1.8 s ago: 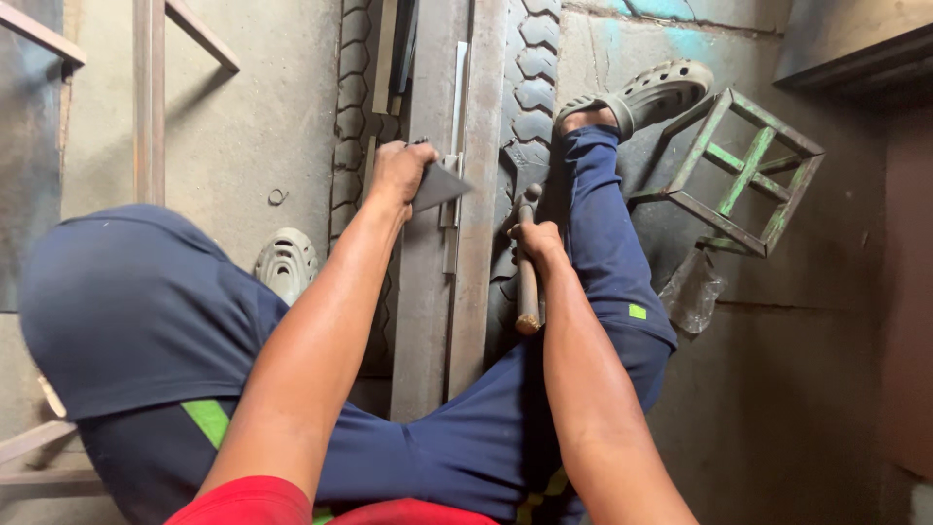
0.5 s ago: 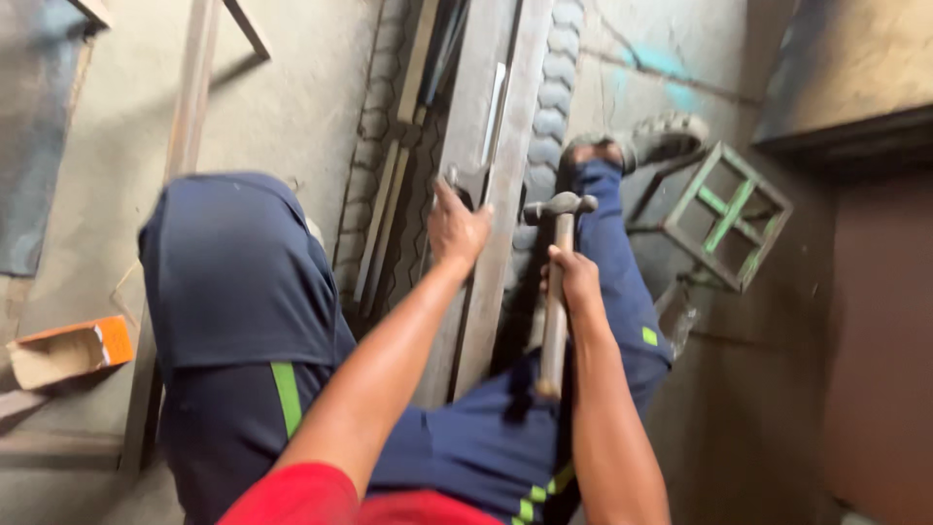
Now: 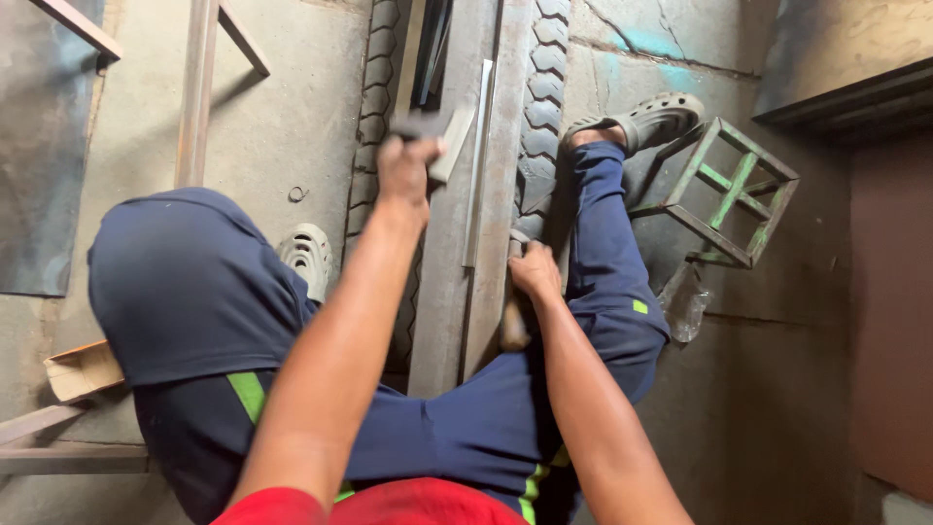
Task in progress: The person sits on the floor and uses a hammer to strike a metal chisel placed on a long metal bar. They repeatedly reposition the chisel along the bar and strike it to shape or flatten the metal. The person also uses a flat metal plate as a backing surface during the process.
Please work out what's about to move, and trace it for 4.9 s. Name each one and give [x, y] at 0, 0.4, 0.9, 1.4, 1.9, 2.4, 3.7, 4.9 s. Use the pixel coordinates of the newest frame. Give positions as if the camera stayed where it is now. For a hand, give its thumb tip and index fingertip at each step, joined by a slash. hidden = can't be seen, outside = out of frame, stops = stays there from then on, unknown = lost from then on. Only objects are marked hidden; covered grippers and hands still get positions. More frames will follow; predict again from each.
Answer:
ball-peen hammer: [518, 284] [510, 291] [510, 291] [510, 291] [510, 291] [510, 291] [516, 268] [525, 200]
wide flat chisel: [418, 134] [254, 5] outside outside outside outside [434, 326] [459, 229]
short metal angle piece: [453, 143] [283, 10] outside outside outside outside [461, 325] [422, 327]
thin metal strip: [478, 163] [480, 164] [413, 38] outside outside hidden hidden hidden
thin metal strip: [378, 221] [378, 221] [378, 221] [413, 218] [387, 217] [487, 166] [471, 148] [471, 148]
left hand: [437, 149]/[429, 137] outside outside outside outside outside [427, 347]/[433, 323] [475, 236]/[458, 236]
right hand: [514, 253]/[532, 242] [474, 219]/[493, 227] [435, 92]/[446, 102] [395, 248]/[406, 250] [378, 233]/[393, 246] [466, 196]/[481, 208] [499, 254]/[511, 263] [524, 254]/[542, 224]

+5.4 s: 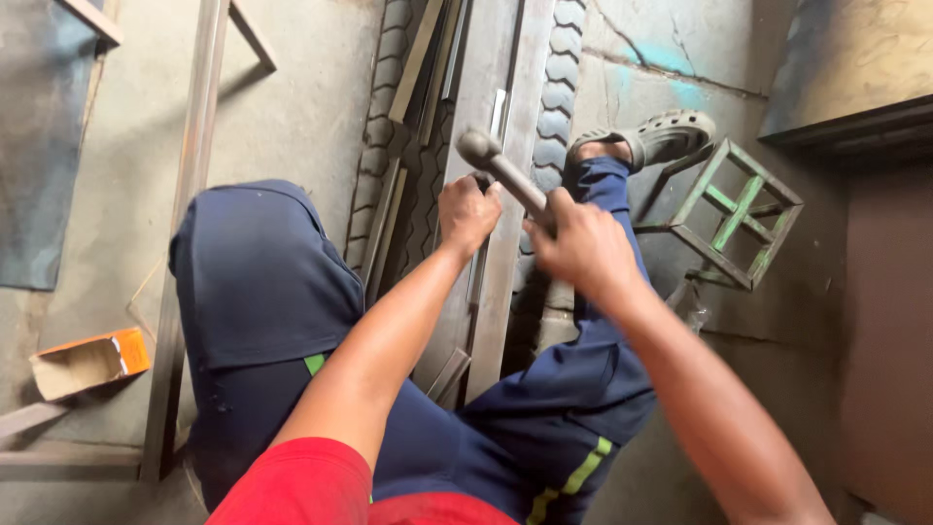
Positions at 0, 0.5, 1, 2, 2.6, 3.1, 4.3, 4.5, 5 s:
ball-peen hammer: [534, 201] [542, 115] [579, 263] [572, 270] [603, 277] [535, 254] [554, 97] [589, 150] [530, 242]
wide flat chisel: [481, 182] [484, 115] [448, 163] [447, 357] [477, 233] [475, 228] [481, 91] [487, 73] [396, 40]
short metal angle piece: [448, 376] [448, 376] [448, 376] [474, 354] [494, 228] hidden hidden [492, 59] [433, 44]
left hand: [500, 179]/[488, 185] [498, 132]/[484, 138] [448, 186]/[434, 179] [453, 379]/[443, 355] [495, 249]/[473, 232] [489, 240]/[474, 238] [498, 96]/[485, 105] [509, 107]/[483, 105] [431, 63]/[426, 73]
right hand: [524, 222]/[552, 214] [535, 145]/[554, 152] [580, 236]/[570, 252] [573, 233]/[563, 248] [587, 244]/[586, 254] [526, 282]/[550, 255] [538, 118]/[555, 106] [571, 159]/[579, 157] [521, 228]/[534, 234]

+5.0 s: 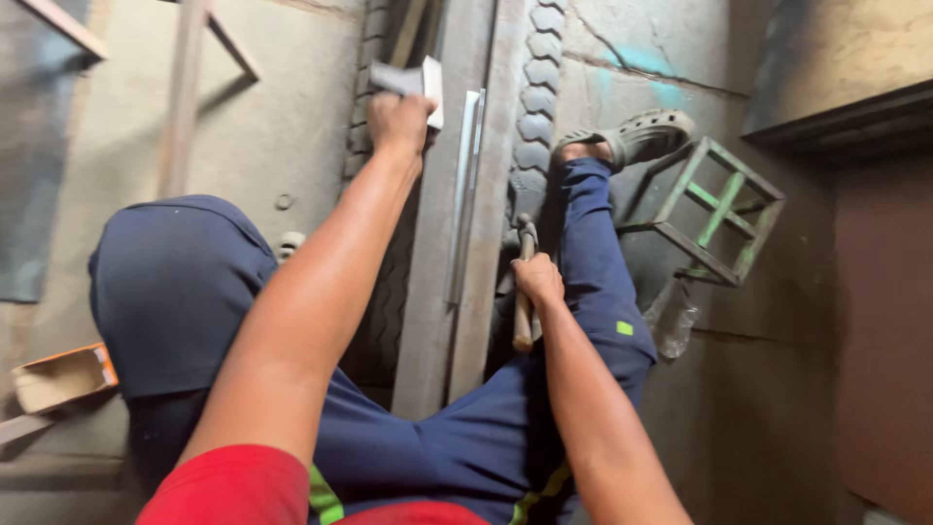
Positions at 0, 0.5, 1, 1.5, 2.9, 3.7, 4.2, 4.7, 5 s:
ball-peen hammer: [525, 277] [539, 264] [539, 264] [539, 264] [539, 264] [515, 291] [617, 207] [561, 214] [564, 158]
wide flat chisel: [398, 80] outside outside outside [305, 6] [460, 348] [475, 254] [479, 217] [490, 155]
short metal angle piece: [433, 92] [306, 20] outside outside [394, 32] [521, 307] [471, 317] stops
thin metal strip: [466, 197] [478, 192] [423, 29] outside hidden hidden hidden hidden hidden
thin metal strip: [381, 242] [381, 242] [381, 242] [411, 240] [514, 191] [513, 172] stops
left hand: [431, 104]/[426, 112] [306, 12]/[295, 28] [299, 12]/[302, 39] [296, 9]/[300, 40] [362, 39]/[349, 55] [474, 356]/[460, 336] [493, 264]/[472, 256] [495, 228]/[474, 236] [507, 167]/[491, 179]
right hand: [516, 262]/[529, 269] [473, 231]/[491, 238] [437, 107]/[457, 107] [399, 281]/[413, 284] [500, 223]/[507, 203] [496, 283]/[512, 295] [596, 217]/[609, 206] [558, 255]/[584, 248] [548, 183]/[567, 178]

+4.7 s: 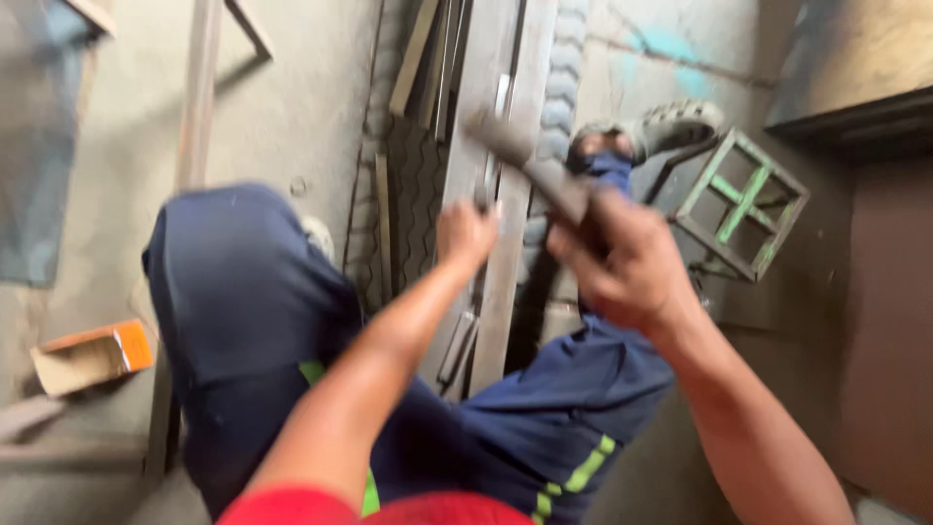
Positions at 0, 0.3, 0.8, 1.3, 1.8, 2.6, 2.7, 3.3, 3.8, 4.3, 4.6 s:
ball-peen hammer: [566, 197] [569, 131] [558, 144] [586, 248] [574, 253] [579, 257] [593, 254] [548, 216] [642, 124] [584, 70] outside
wide flat chisel: [483, 195] [491, 127] [481, 104] [462, 238] [460, 299] [476, 202] [477, 205] [472, 193] [468, 137] [475, 124] [484, 46]
short metal angle piece: [456, 347] [456, 347] [456, 347] [456, 347] [485, 306] [493, 205] [494, 205] [481, 160] [471, 122] [482, 54] [489, 13]
left hand: [499, 206]/[478, 215] [510, 140]/[494, 153] [502, 109]/[486, 125] [472, 243]/[446, 233] [476, 320]/[455, 297] [492, 229]/[465, 209] [492, 224]/[465, 205] [487, 196]/[468, 201] [484, 145]/[471, 156] [492, 128]/[477, 141] [498, 68]/[484, 74]
right hand: [564, 239]/[592, 230] [553, 159]/[573, 152] [549, 157]/[561, 157] [589, 210]/[581, 218] [574, 213]/[568, 224] [573, 216]/[570, 228] [577, 217]/[577, 227] [532, 229]/[551, 216] [617, 148]/[624, 123] [561, 102]/[586, 108] outside

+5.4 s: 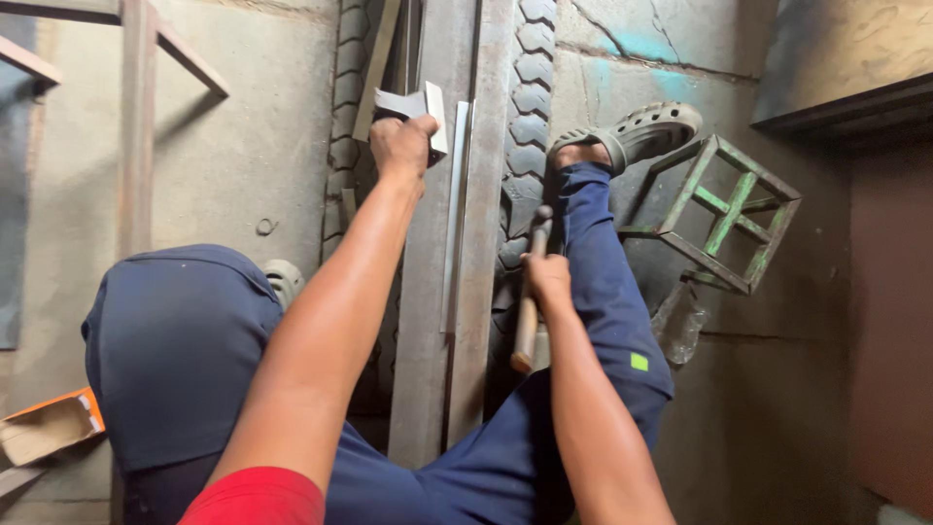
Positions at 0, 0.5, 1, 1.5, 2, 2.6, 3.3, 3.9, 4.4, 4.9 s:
ball-peen hammer: [532, 284] [515, 256] stops
wide flat chisel: [404, 106] outside [352, 75] [369, 82] [367, 45] [360, 60] hidden hidden [192, 70] [229, 47]
short metal angle piece: [436, 120] [311, 31] [380, 109] [400, 114] [403, 80] [391, 83] hidden hidden [221, 69] [229, 25]
thin metal strip: [455, 216] [455, 216] [453, 259] [454, 261] [476, 281] [449, 213] [482, 206] [465, 226] [345, 141] [336, 48]
thin metal strip: [360, 254] [360, 254] [360, 254] [360, 254] [360, 254] [360, 254] [360, 254] [360, 254] [360, 254] [397, 251]
left hand: [436, 120]/[426, 134] [304, 46]/[285, 68] [383, 115]/[367, 132] [398, 120]/[383, 141] [397, 93]/[382, 115] [388, 77]/[366, 98] [381, 88]/[368, 111] unknown
right hand: [526, 254]/[539, 264] [465, 238]/[487, 244] [474, 283]/[490, 289] [468, 281]/[482, 289] [550, 247]/[540, 238] [466, 174]/[474, 104] [488, 195]/[501, 154] [471, 254]/[492, 265] [385, 184]/[401, 188] [386, 282]/[405, 274]

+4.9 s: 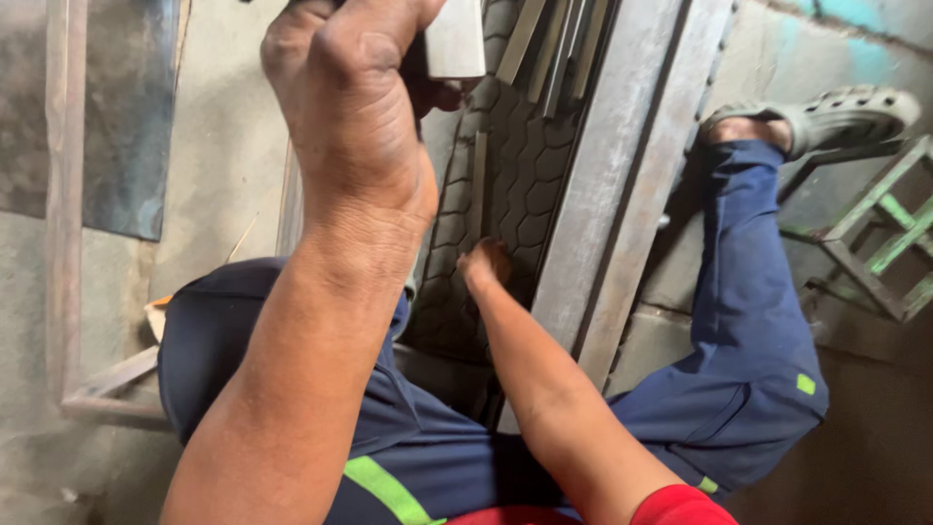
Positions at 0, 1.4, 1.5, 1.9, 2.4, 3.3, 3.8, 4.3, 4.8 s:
ball-peen hammer: [681, 307] [681, 307] [681, 307] [664, 331] outside hidden hidden hidden [897, 498]
wide flat chisel: [408, 36] [464, 186] [488, 265] [529, 382] [555, 266] [595, 148] [611, 67] [572, 48] [537, 286]
short metal angle piece: [456, 38] [531, 237] [544, 299] [590, 408] [549, 404] stops
thin metal strip: [477, 219] [617, 181] stops
left hand: outside/[406, 58] [506, 226]/[471, 239] [514, 290]/[481, 286] [543, 400]/[526, 379] [576, 282]/[551, 256] [619, 176]/[595, 177] [633, 63]/[606, 68] [601, 62]/[569, 73] [540, 307]/[529, 283]
right hand: [461, 250]/[480, 243] [650, 220]/[669, 217] [633, 243]/[628, 243] [584, 281]/[600, 281] [671, 261]/[680, 264] [677, 237]/[695, 244] [712, 166]/[747, 171] [697, 219]/[693, 225] [708, 248]/[700, 260]

